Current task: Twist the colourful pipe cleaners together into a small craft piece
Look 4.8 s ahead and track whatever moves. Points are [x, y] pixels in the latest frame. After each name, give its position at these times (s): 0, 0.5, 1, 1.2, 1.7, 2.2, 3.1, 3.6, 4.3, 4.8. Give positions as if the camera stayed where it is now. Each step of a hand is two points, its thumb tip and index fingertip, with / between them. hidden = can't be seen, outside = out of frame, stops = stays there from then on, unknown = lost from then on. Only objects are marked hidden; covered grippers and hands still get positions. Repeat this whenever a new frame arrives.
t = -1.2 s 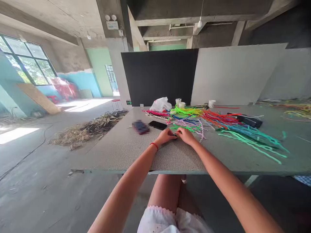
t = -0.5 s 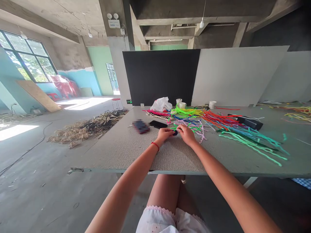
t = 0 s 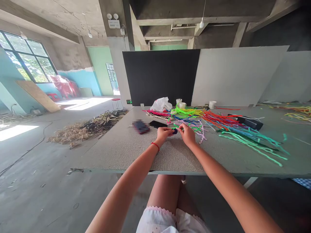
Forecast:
green and dark pipe cleaner craft piece: [175, 131] [173, 128] [172, 128] [172, 129] [171, 126] [170, 126] [172, 132] [174, 130] [171, 134] [171, 134]
left hand: [175, 130]/[173, 131] [173, 128]/[172, 128] [173, 126]/[171, 127] [173, 126]/[171, 127] [172, 126]/[170, 127] [171, 127]/[170, 126] [172, 134]/[172, 133] [173, 132]/[175, 130] [172, 136]/[171, 134] [171, 136]/[171, 135]
right hand: [178, 127]/[179, 129] [175, 129]/[175, 131] [175, 131]/[172, 129] [175, 131]/[172, 129] [174, 130]/[172, 129] [176, 127]/[175, 124] [177, 133]/[175, 133] [175, 131]/[177, 133] [175, 134]/[172, 133] [174, 134]/[173, 136]

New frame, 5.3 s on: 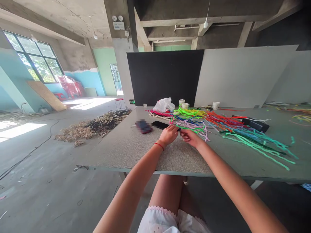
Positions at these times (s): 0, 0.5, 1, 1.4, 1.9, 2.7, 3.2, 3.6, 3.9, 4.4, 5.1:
left hand: [177, 132]/[180, 130] [176, 136]/[175, 133] [178, 135]/[176, 134] [180, 135]/[178, 135] [177, 130]/[173, 131] [180, 137]/[179, 136] [177, 132]/[176, 132] [175, 128]/[175, 128] [174, 127]/[173, 127] stops
right hand: [179, 130]/[182, 133] [178, 134]/[176, 134] [177, 131]/[178, 134] [177, 130]/[179, 132] [174, 135]/[175, 132] [179, 131]/[178, 133] [179, 130]/[178, 130] [179, 130]/[178, 132] [176, 130]/[176, 133] [176, 130]/[173, 128] [177, 130]/[173, 129]

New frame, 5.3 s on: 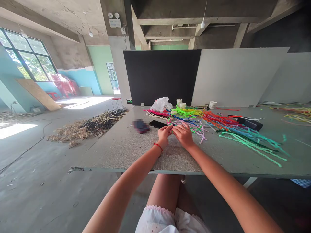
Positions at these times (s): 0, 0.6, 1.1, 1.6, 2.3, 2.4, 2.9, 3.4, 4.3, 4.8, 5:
green and dark pipe cleaner craft piece: [171, 128] [169, 127] [173, 130] [172, 130] [174, 130] [173, 130] [173, 130] [174, 130] [175, 129] [175, 132] [176, 133]
left hand: [172, 125]/[171, 126] [170, 126]/[167, 129] [174, 131]/[174, 131] [172, 133]/[172, 132] [173, 131]/[174, 129] [173, 132]/[173, 129] [173, 131]/[173, 129] [173, 132]/[173, 130] [176, 130]/[174, 129] [177, 135]/[175, 134] [176, 135]/[175, 134]
right hand: [173, 131]/[170, 129] [167, 138]/[165, 138] [177, 130]/[173, 127] [176, 132]/[175, 134] [176, 130]/[175, 129] [176, 131]/[174, 130] [177, 131]/[175, 131] [175, 131]/[174, 134] [177, 125]/[178, 131] [176, 131]/[177, 134] [175, 130]/[179, 134]

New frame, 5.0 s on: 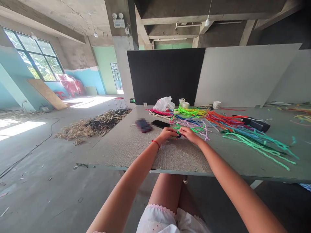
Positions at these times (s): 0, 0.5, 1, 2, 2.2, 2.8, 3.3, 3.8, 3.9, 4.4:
left hand: [178, 135]/[178, 134] [178, 133]/[178, 132] [180, 136]/[179, 134] [177, 129]/[174, 130] [175, 129]/[173, 130] [174, 129]/[173, 128] [177, 129]/[174, 129] [181, 131]/[180, 132] [180, 130]/[180, 131] [180, 136]/[177, 133]

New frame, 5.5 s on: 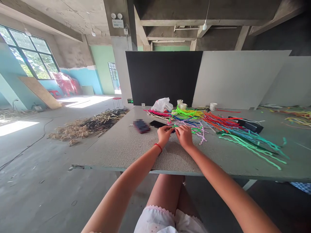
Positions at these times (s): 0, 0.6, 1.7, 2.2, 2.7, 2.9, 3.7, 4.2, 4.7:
left hand: [174, 128]/[173, 128] [175, 128]/[175, 127] [172, 127]/[170, 126] [175, 132]/[173, 129] [175, 131]/[173, 129] [176, 131]/[174, 128] [174, 129]/[173, 128] [175, 133]/[175, 132] [173, 136]/[173, 135]
right hand: [176, 128]/[174, 130] [176, 128]/[175, 130] [172, 133]/[170, 126] [176, 131]/[173, 130] [175, 130]/[171, 129] [175, 131]/[172, 130] [175, 133]/[170, 127] [176, 131]/[171, 127] [176, 134]/[174, 137]

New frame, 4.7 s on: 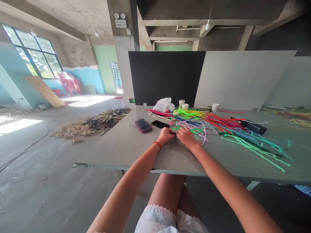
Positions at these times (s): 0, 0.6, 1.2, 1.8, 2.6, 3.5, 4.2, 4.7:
left hand: [174, 136]/[174, 135] [179, 133]/[181, 129] [177, 136]/[176, 135] [176, 131]/[177, 128] [180, 137]/[179, 136] [175, 127]/[175, 130] stops
right hand: [178, 134]/[176, 137] [180, 128]/[180, 134] [178, 134]/[177, 135] [177, 129]/[180, 131] [178, 132]/[179, 135] [177, 133]/[176, 131] [176, 133]/[176, 131] [178, 129]/[177, 131]

